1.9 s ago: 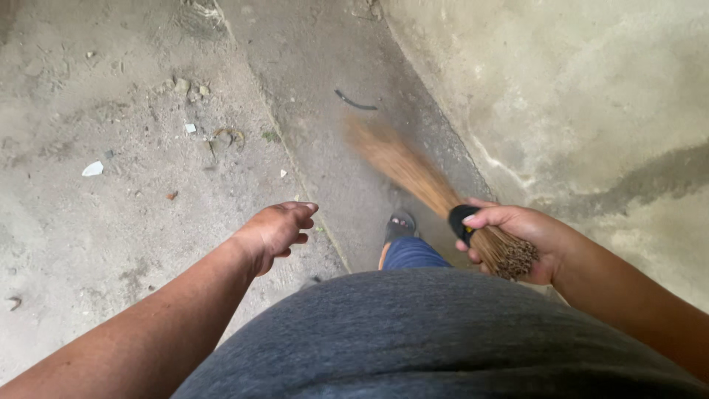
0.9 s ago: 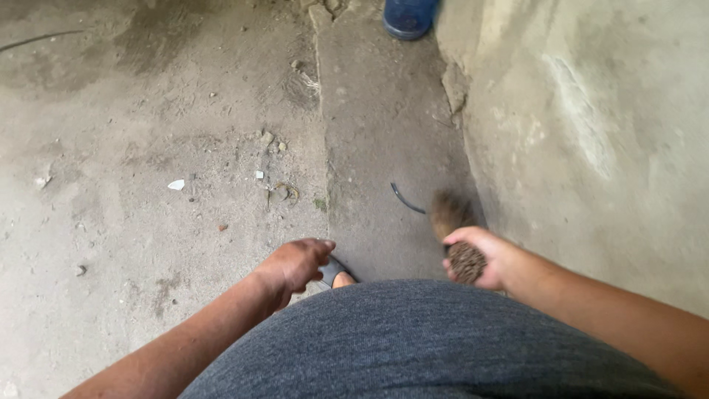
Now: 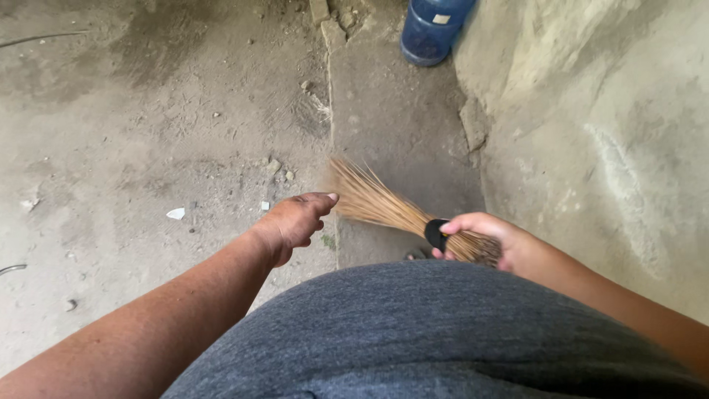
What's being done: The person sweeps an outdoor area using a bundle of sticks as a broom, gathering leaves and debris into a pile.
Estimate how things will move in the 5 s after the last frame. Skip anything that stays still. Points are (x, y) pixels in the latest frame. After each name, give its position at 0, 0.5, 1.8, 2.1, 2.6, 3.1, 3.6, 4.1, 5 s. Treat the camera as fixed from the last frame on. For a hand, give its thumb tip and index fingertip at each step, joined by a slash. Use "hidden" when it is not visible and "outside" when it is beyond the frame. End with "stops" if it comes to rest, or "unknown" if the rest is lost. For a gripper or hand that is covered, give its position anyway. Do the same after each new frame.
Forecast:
stick broom: (410, 219) (425, 139) (393, 27) outside outside outside outside outside outside
left hand: (334, 198)/(330, 200) (362, 98)/(357, 115) outside/(296, 8) outside outside outside outside outside outside
right hand: (445, 230)/(436, 240) (438, 147)/(437, 162) (386, 33)/(390, 43) outside/(390, 4) outside outside outside outside outside

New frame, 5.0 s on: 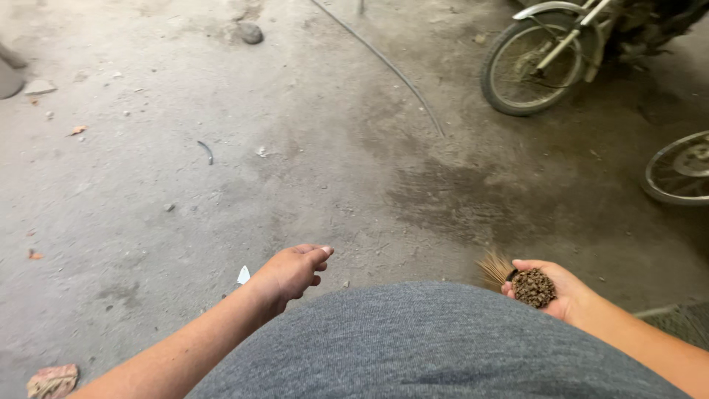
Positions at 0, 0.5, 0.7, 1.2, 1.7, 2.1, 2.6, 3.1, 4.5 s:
stick broom: (515, 278) (452, 209) (496, 201) (463, 166) (454, 151) (402, 78) (403, 82) (453, 47) outside
left hand: (327, 252)/(327, 255) (417, 174)/(405, 185) (444, 150)/(433, 160) (424, 150)/(413, 160) (387, 107)/(381, 119) (371, 71)/(368, 84) (361, 56)/(356, 72) (399, 31)/(393, 47) outside
right hand: (514, 265)/(509, 279) (492, 233)/(480, 238) (508, 229)/(501, 235) (516, 198)/(510, 199) (458, 154)/(455, 161) (433, 85)/(420, 94) (408, 87)/(410, 94) (459, 54)/(454, 62) outside/(370, 9)

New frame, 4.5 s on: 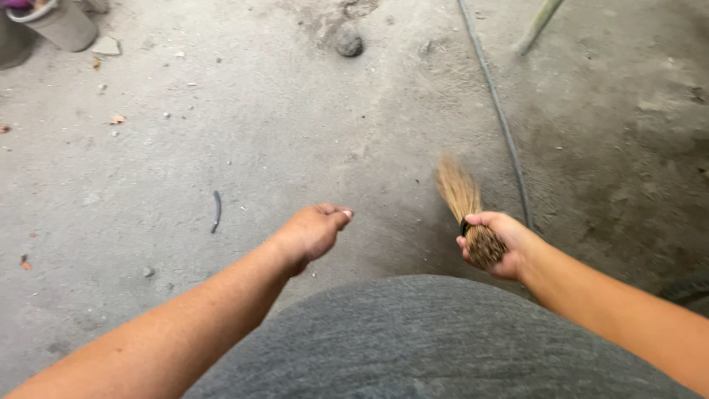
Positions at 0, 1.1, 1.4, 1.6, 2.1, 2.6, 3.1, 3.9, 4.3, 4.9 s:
stick broom: (468, 213) (423, 90) (340, 92) (302, 186) (260, 267) outside (103, 310) (34, 376) outside outside
left hand: (351, 214)/(350, 217) (346, 131)/(342, 143) (289, 161)/(288, 174) (278, 252)/(279, 256) outside outside outside outside outside outside
right hand: (467, 219)/(464, 228) (430, 84)/(428, 98) (366, 83)/(369, 102) (324, 172)/(332, 185) (256, 233)/(271, 238) outside (86, 280)/(116, 280) (33, 344)/(56, 349) outside outside

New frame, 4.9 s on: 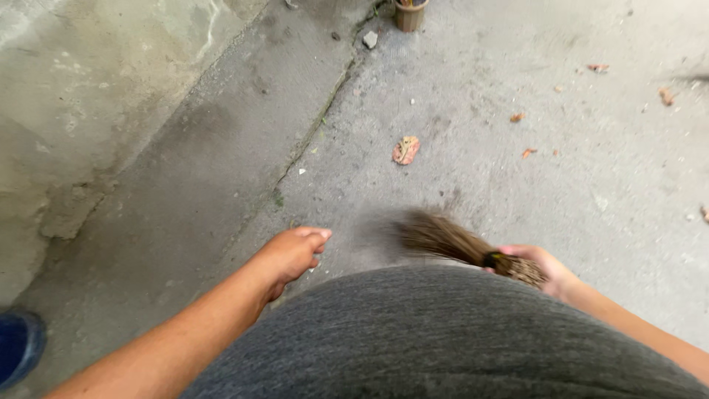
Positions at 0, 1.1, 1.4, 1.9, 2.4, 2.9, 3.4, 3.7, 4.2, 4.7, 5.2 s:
stick broom: (468, 247) (444, 84) (571, 104) (571, 120) (569, 9) (610, 24) outside outside outside outside outside
large pinkish dry leaf: (407, 150) (407, 150) (467, 143) outside outside stops
left hand: (325, 236)/(330, 235) (419, 56)/(417, 66) (429, 41)/(426, 51) (523, 17)/(518, 34) outside outside outside outside outside outside outside
right hand: (500, 248)/(486, 253) (464, 91)/(456, 103) (603, 105)/(593, 115) (601, 141)/(586, 148) (584, 12)/(566, 26) (616, 21)/(613, 31) outside outside/(693, 11) outside outside outside

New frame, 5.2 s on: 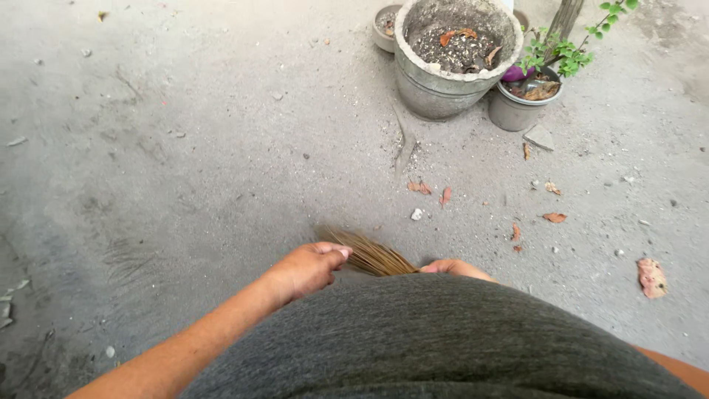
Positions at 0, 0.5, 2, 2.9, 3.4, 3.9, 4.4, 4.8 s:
stick broom: (374, 257) (475, 176) (618, 166) outside outside outside outside outside
large pinkish dry leaf: (651, 277) (651, 277) (651, 277) (651, 277) (651, 277) (651, 277) outside (666, 127)
small orange dry leaf: (554, 217) (554, 217) (554, 217) (554, 217) (554, 217) (554, 217) outside (624, 104)
left hand: (345, 256)/(350, 253) (417, 189)/(412, 192) (537, 75)/(532, 89) (612, 72)/(602, 84) outside outside outside outside
right hand: (439, 268)/(430, 278) (499, 193)/(488, 206) (655, 181)/(643, 184) outside outside outside outside outside

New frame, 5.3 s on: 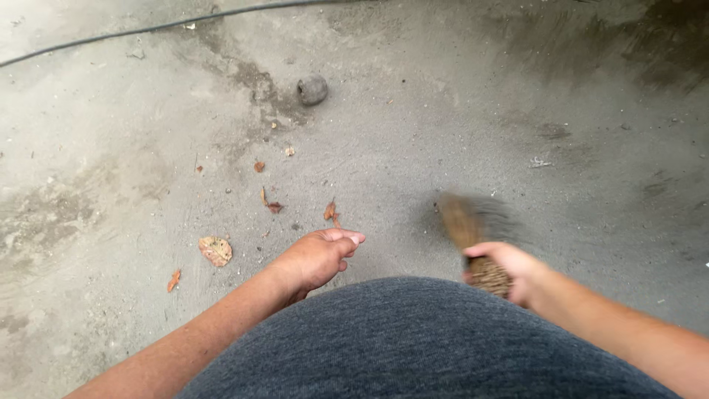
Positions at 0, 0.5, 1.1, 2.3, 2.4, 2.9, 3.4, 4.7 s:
stick broom: (472, 244) (445, 177) (254, 133) (227, 37) (235, 35) (228, 45) (208, 91) (132, 89)
short black hose piece: (461, 212) (436, 199) hidden (94, 219) stops
left hand: (357, 244)/(364, 240) (327, 219)/(335, 217) (228, 150)/(239, 159) (153, 77)/(165, 86) (156, 60)/(166, 67) (192, 73)/(198, 84) (276, 122)/(269, 131) (184, 107)/(189, 123)
right hand: (471, 254)/(473, 262) (466, 207)/(463, 215) (272, 123)/(271, 141) (232, 37)/(240, 51) (231, 35)/(240, 47) (214, 44)/(222, 55) (214, 53)/(226, 62) (127, 73)/(136, 76)

